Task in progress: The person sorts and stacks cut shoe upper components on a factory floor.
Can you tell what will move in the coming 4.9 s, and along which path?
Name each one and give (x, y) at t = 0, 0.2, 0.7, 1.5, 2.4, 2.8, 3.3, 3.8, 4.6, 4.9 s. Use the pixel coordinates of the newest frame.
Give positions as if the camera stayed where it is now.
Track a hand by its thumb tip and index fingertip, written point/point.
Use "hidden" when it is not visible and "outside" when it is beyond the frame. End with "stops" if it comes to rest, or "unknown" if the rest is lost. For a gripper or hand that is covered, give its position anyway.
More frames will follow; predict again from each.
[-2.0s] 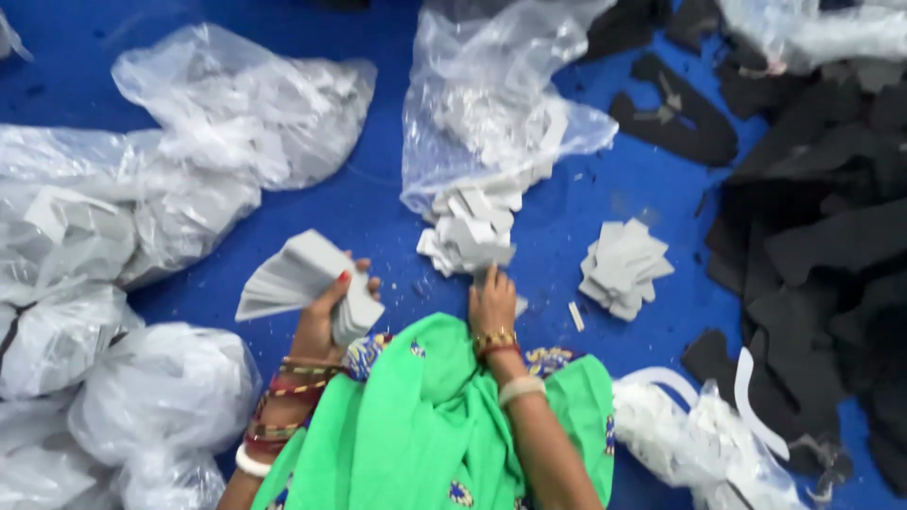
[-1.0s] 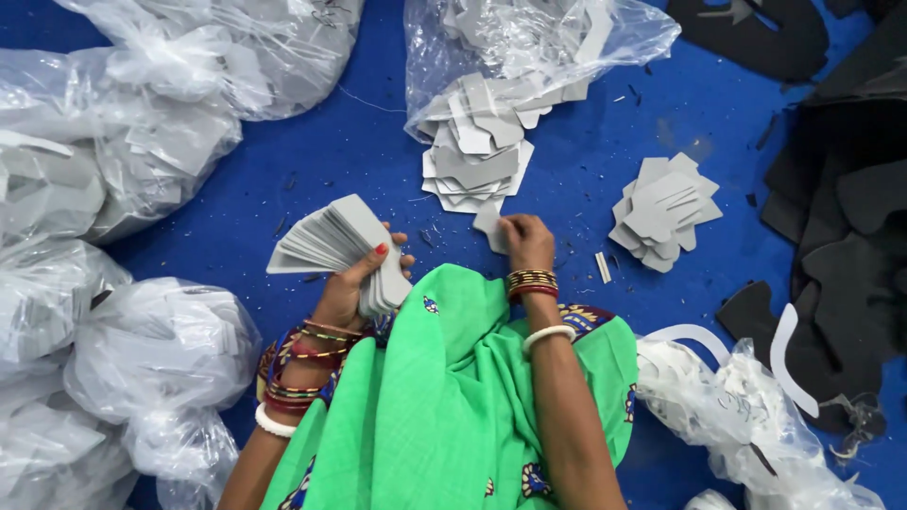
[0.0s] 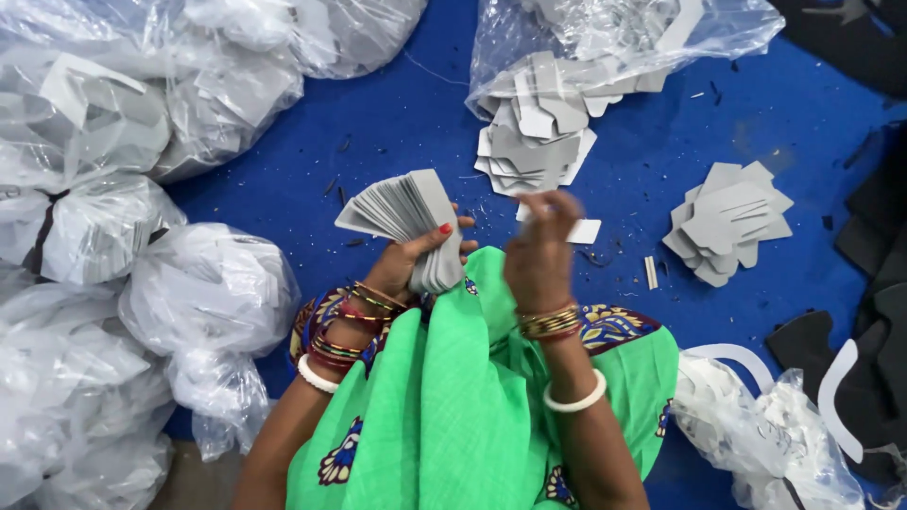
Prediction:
fanned stack of grey shoe pieces: (410, 220) (404, 219) (402, 224) (388, 220) (372, 216) (376, 218) (383, 215) (370, 217) (378, 211) (374, 210)
grey angled shoe piece: (531, 213) (459, 209) (466, 178) hidden hidden hidden hidden hidden hidden hidden
pale angled shoe piece: (575, 229) (575, 229) (575, 229) (563, 232) (418, 214) (413, 214) hidden hidden hidden hidden
grey angled shoe piece: (534, 153) (534, 153) (534, 153) (534, 153) (532, 156) (553, 188) (419, 216) (398, 217) (409, 211) (404, 211)
grey angled shoe piece: hidden hidden hidden hidden hidden hidden hidden hidden (529, 208) (683, 200)
left hand: (445, 230)/(454, 208) (440, 231)/(454, 215) (435, 226)/(449, 206) (421, 230)/(436, 212) (406, 220)/(415, 201) (412, 223)/(422, 205) (414, 230)/(436, 214) (407, 230)/(412, 202) (413, 223)/(422, 199) (409, 220)/(417, 197)
right hand: (526, 237)/(522, 200) (454, 269)/(447, 257) (497, 244)/(498, 255) (537, 230)/(546, 217) (526, 182)/(533, 156) (543, 203)/(536, 191) (457, 237)/(439, 236) (526, 144)/(549, 100) (530, 247)/(546, 238) (667, 229)/(685, 228)

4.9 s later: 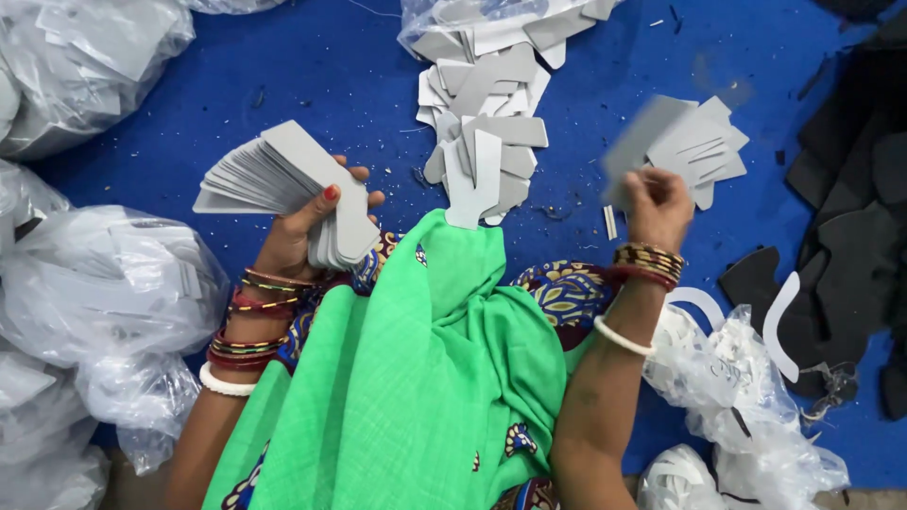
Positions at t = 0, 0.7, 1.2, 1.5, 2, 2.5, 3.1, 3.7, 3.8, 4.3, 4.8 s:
grey angled shoe piece: (638, 144) (670, 138) hidden hidden hidden hidden hidden hidden hidden hidden hidden
pale angled shoe piece: (476, 181) (476, 172) (678, 156) (655, 163) hidden hidden hidden hidden hidden hidden hidden
grey angled shoe piece: hidden (491, 129) (491, 129) (483, 133) (668, 148) (656, 160) hidden hidden hidden hidden hidden
grey angled shoe piece: hidden hidden hidden hidden (492, 129) (491, 139) (670, 141) (669, 134) hidden hidden hidden
pale angled shoe piece: hidden hidden hidden hidden hidden hidden (500, 135) (501, 130) (507, 135) (326, 172) (316, 179)
left hand: (335, 192)/(343, 162) (349, 187)/(352, 158) (347, 187)/(350, 158) (347, 187)/(352, 158) (337, 189)/(341, 160) (334, 186)/(336, 159) (335, 187)/(339, 158) (338, 194)/(341, 165) (344, 194)/(347, 165) (328, 187)/(325, 142) (326, 194)/(330, 152)
right hand: (622, 177)/(640, 175) (479, 192)/(494, 175) (609, 169)/(632, 157) (481, 186)/(494, 163) (635, 151)/(664, 152) (508, 141)/(509, 131) (660, 160)/(673, 148) (490, 151)/(498, 136) (508, 138)/(511, 122) (394, 200)/(388, 187) (477, 131)/(491, 116)

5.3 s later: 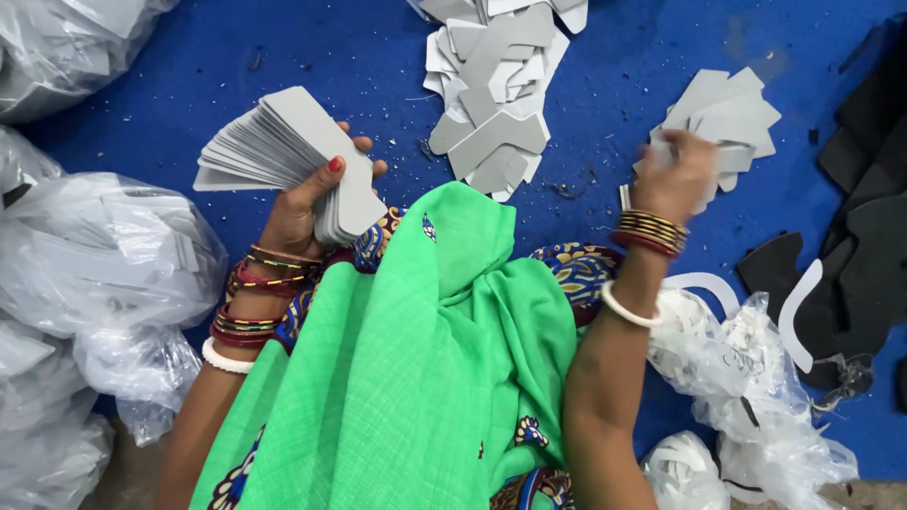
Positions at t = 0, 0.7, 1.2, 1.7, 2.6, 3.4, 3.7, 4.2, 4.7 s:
fanned stack of grey shoe pieces: (293, 153) (307, 156) (318, 155) (299, 145) (304, 161) (303, 156) stops
pale angled shoe piece: (680, 142) (704, 142) hidden hidden hidden hidden hidden hidden hidden
grey angled shoe piece: hidden (530, 99) (358, 143) (342, 144) (344, 156) hidden hidden hidden hidden
grey angled shoe piece: hidden hidden (532, 96) (529, 94) (679, 133) hidden hidden hidden hidden
grey angled shoe piece: hidden hidden (492, 139) (492, 139) (494, 128) (348, 157) stops
grey angled shoe piece: hidden hidden hidden hidden (456, 139) (470, 133) (505, 122) (516, 123) (702, 164)
left hand: (339, 162)/(342, 127) (355, 165)/(357, 131) (376, 167)/(374, 133) (351, 158)/(352, 126) (352, 167)/(355, 135) (352, 171)/(363, 139) (349, 171)/(351, 132) stops
right hand: (644, 150)/(661, 135) (552, 110)/(550, 102) (414, 192)/(397, 155) (522, 122)/(544, 112) (508, 137)/(516, 131) (492, 153)/(504, 126) (530, 135)/(526, 127) (537, 134)/(537, 126) (713, 153)/(746, 137)

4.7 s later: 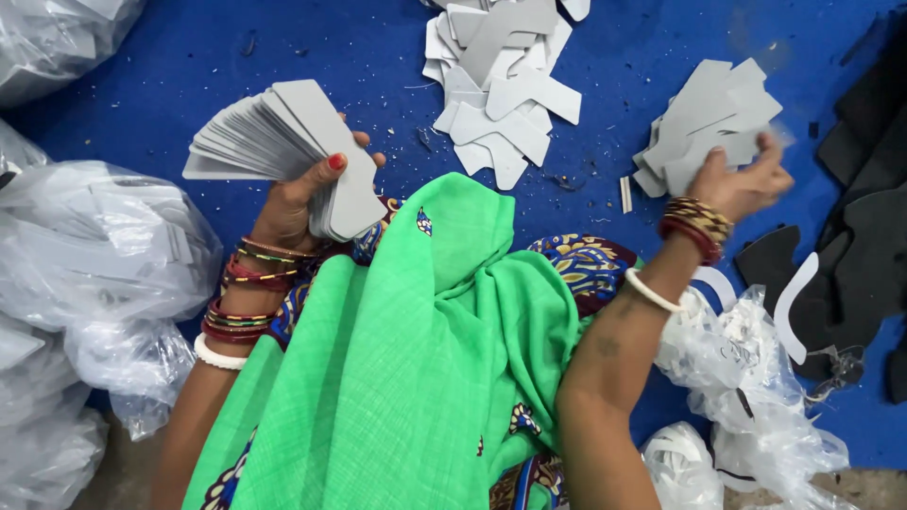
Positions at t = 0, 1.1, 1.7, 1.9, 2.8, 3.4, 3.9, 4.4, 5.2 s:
fanned stack of grey shoe pieces: (288, 144) (279, 151) (298, 150) (293, 149) (260, 141) (268, 138) (274, 140) (268, 145) (277, 133)
pale angled shoe piece: (533, 91) (326, 154) hidden hidden hidden hidden hidden hidden hidden
pale angled shoe piece: (503, 127) (474, 133) (340, 167) (329, 155) (296, 145) (307, 142) (318, 146) (314, 146) (319, 136)
pale angled shoe piece: hidden hidden (505, 142) (505, 142) (517, 126) (526, 139) (551, 94) (683, 137) (683, 137)
left hand: (342, 161)/(342, 124) (334, 163)/(334, 126) (335, 165)/(362, 153) (343, 172)/(355, 137) (308, 150)/(308, 117) (316, 143)/(324, 120) (320, 152)/(350, 135) (310, 152)/(326, 135) (323, 143)/(345, 129)
right hand: (712, 144)/(746, 128) (492, 144)/(501, 116) (383, 188)/(377, 188) (392, 195)/(367, 176) (520, 145)/(529, 144) (469, 168)/(472, 137) (581, 119)/(595, 104) (689, 201)/(693, 178) (512, 134)/(520, 114)

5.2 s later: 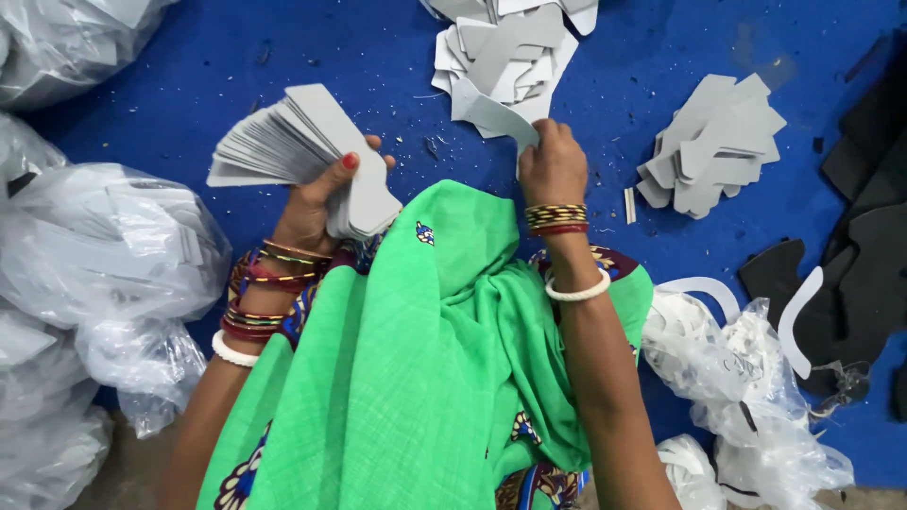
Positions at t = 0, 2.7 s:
right hand: (531, 144)/(539, 125) outside

